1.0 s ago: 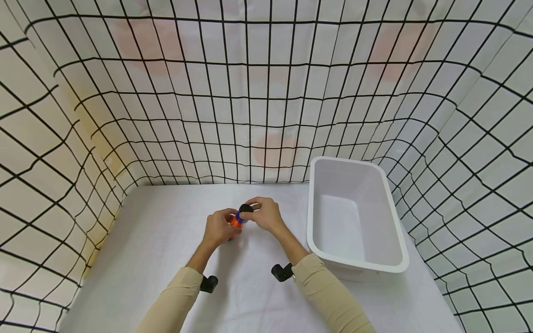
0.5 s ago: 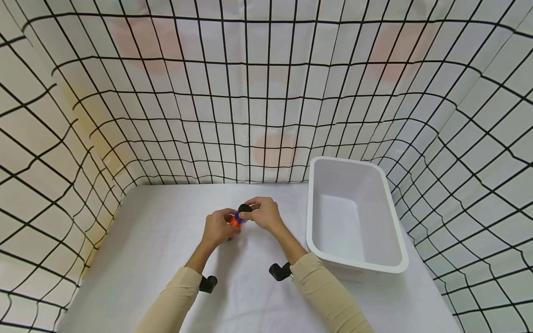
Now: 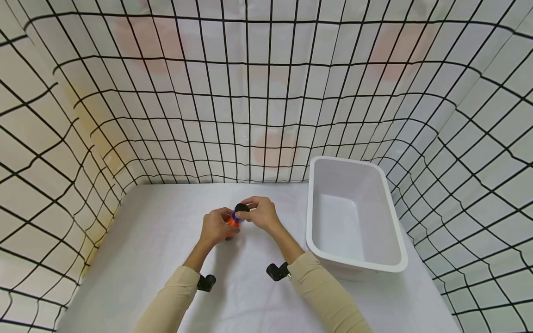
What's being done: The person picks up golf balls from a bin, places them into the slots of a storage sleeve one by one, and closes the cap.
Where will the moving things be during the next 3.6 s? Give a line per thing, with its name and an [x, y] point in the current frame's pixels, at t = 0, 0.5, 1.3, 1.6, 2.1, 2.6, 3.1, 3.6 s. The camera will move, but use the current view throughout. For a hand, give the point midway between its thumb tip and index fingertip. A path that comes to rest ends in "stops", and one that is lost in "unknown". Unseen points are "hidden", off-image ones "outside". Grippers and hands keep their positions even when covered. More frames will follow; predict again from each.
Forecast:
right hand: [243, 208] [242, 207] [241, 208] [244, 208] [244, 208] [244, 209] [255, 203] [286, 190]

